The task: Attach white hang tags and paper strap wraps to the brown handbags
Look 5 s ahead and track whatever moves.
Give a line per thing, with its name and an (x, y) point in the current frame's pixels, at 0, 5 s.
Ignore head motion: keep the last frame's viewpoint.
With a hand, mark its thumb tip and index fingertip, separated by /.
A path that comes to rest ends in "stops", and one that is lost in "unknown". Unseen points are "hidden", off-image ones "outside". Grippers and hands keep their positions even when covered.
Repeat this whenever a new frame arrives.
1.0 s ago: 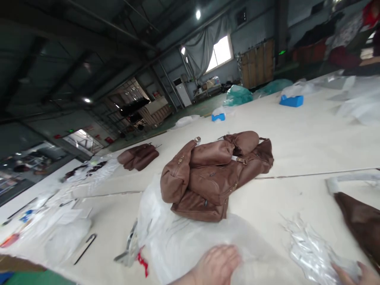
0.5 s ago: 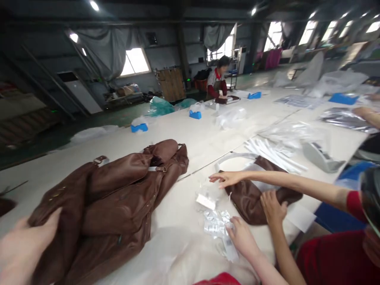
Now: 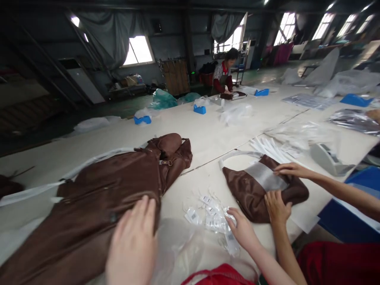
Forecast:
brown handbag: (80, 222) (234, 211)
right hand: (228, 218)/(226, 214) (257, 198)/(251, 196)

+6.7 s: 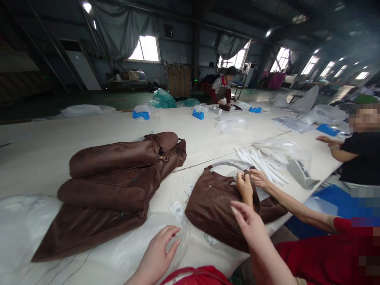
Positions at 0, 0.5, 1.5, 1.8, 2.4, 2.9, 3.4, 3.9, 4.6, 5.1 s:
brown handbag: (217, 207) (217, 205) (212, 206) (136, 255) outside (113, 269) (124, 254) (114, 256) (115, 249) (124, 244)
left hand: (177, 241)/(181, 232) (168, 240)/(171, 232) (187, 208)/(188, 200) outside (42, 284)/(55, 250) (147, 204)/(154, 199) (153, 192)/(159, 190) (135, 178)/(140, 178) (116, 169)/(123, 168) (62, 167)/(74, 159)
right hand: (235, 209)/(232, 203) (251, 174)/(250, 175) (265, 168)/(264, 166) unknown

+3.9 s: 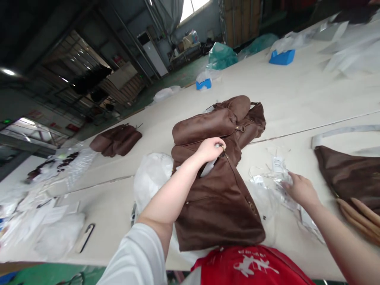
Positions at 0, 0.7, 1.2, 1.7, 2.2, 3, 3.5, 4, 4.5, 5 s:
brown handbag: (215, 206) (212, 202) (226, 216) (238, 205) (230, 201) (235, 205) (243, 213) (238, 217) (233, 204) (233, 207)
left hand: (222, 148)/(226, 148) (206, 139)/(210, 138) (186, 139)/(188, 131) (149, 181)/(157, 174) (165, 183)/(168, 184) (168, 189)/(172, 190) (180, 191)/(183, 192) (175, 191)/(179, 192) (177, 194)/(180, 192) (178, 197)/(182, 194)
right hand: (284, 180)/(288, 174) (248, 192)/(253, 178) (281, 197)/(281, 189) (250, 242)/(246, 235) (240, 242)/(240, 243) (183, 195)/(175, 197) (178, 205)/(171, 197) (230, 193)/(219, 187) (285, 215)/(287, 224) (297, 200)/(306, 192)

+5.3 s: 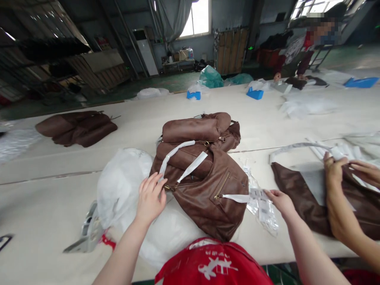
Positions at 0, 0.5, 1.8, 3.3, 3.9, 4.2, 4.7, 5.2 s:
brown handbag: (211, 196) (206, 202) (206, 202) (196, 200) (195, 201) (195, 203) (193, 199) (194, 198)
white hang tag: (258, 194) (279, 191) (195, 226) (173, 216) (172, 217) (171, 213) (173, 215) (174, 214)
left hand: (163, 190)/(168, 182) (208, 202)/(213, 188) (157, 225)/(158, 210) (169, 195)/(167, 185) (170, 198)/(170, 192) (167, 199)/(167, 195) (170, 199)/(168, 193) (168, 198)/(165, 196)
right hand: (265, 191)/(268, 198) (293, 189)/(290, 192) (208, 226)/(217, 228) (170, 190)/(174, 194) (171, 190)/(173, 193) (171, 188)/(172, 191) (170, 194)/(174, 197) (170, 195)/(175, 196)

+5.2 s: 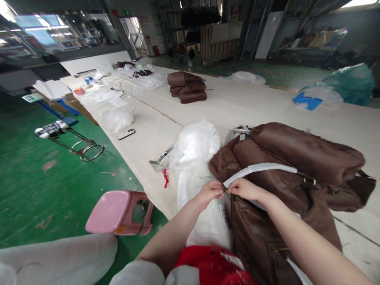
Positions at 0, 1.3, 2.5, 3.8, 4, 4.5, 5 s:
brown handbag: (279, 237) (277, 241) (304, 257) stops
white hang tag: (223, 211) (225, 205) (219, 211) (225, 209) (226, 210) (228, 207) (275, 244)
left hand: (224, 192)/(221, 186) (224, 189)/(223, 183) (229, 202)/(226, 208) (227, 202)/(224, 206) (228, 202)/(224, 207) (230, 203)/(230, 211) (217, 193)/(215, 191)
right hand: (229, 193)/(233, 197) (228, 192)/(231, 193) (240, 194)/(238, 194) (229, 223)/(225, 216) (231, 218)/(227, 215) (232, 218)/(226, 213) (299, 266)/(294, 262)

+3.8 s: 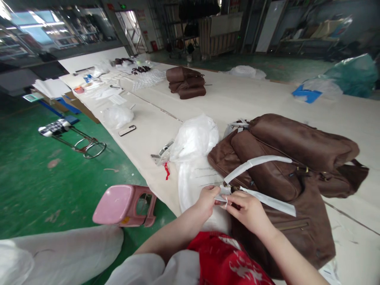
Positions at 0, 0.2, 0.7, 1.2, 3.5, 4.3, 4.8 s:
brown handbag: (288, 226) (288, 226) (288, 226) (288, 226) hidden outside outside
brown handbag: (297, 142) (297, 142) (297, 142) (297, 142) (305, 136) (283, 196) (270, 201)
white hang tag: (222, 195) (223, 195) (224, 191) (262, 216) hidden hidden hidden
left hand: (224, 188)/(221, 192) (224, 188)/(221, 193) (226, 188)/(226, 196) (214, 180)/(213, 180) (347, 165)/(361, 149) (290, 245)/(294, 238) (249, 193)/(244, 168)
right hand: (225, 206)/(221, 201) (226, 201)/(223, 199) (227, 201)/(222, 197) (282, 233)/(277, 228) unknown

